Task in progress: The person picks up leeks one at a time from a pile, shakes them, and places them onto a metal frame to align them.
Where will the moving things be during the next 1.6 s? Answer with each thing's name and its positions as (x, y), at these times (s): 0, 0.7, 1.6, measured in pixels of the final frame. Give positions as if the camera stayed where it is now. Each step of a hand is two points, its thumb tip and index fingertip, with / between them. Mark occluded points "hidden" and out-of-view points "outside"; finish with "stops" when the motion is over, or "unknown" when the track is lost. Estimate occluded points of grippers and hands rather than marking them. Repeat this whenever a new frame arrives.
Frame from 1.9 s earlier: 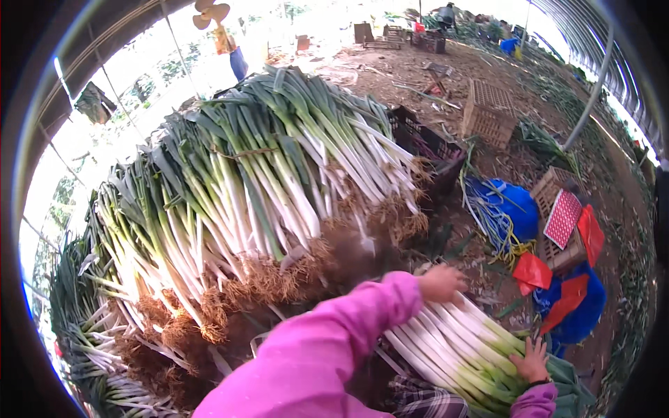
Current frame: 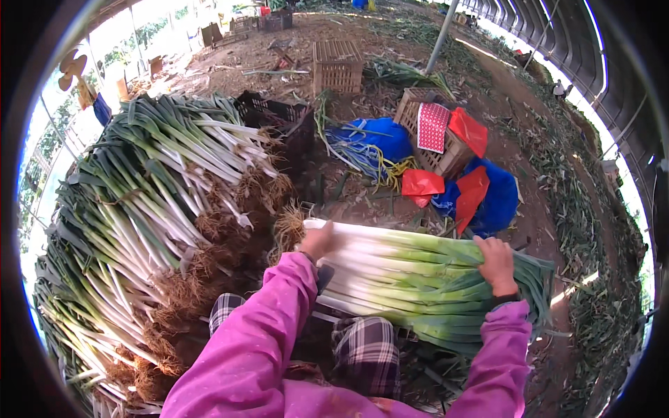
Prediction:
left hand: (329, 219)/(331, 227) (352, 237)/(351, 223) (351, 234)/(349, 222)
right hand: (476, 259)/(477, 236) (461, 264)/(466, 244) (546, 282)/(555, 261)

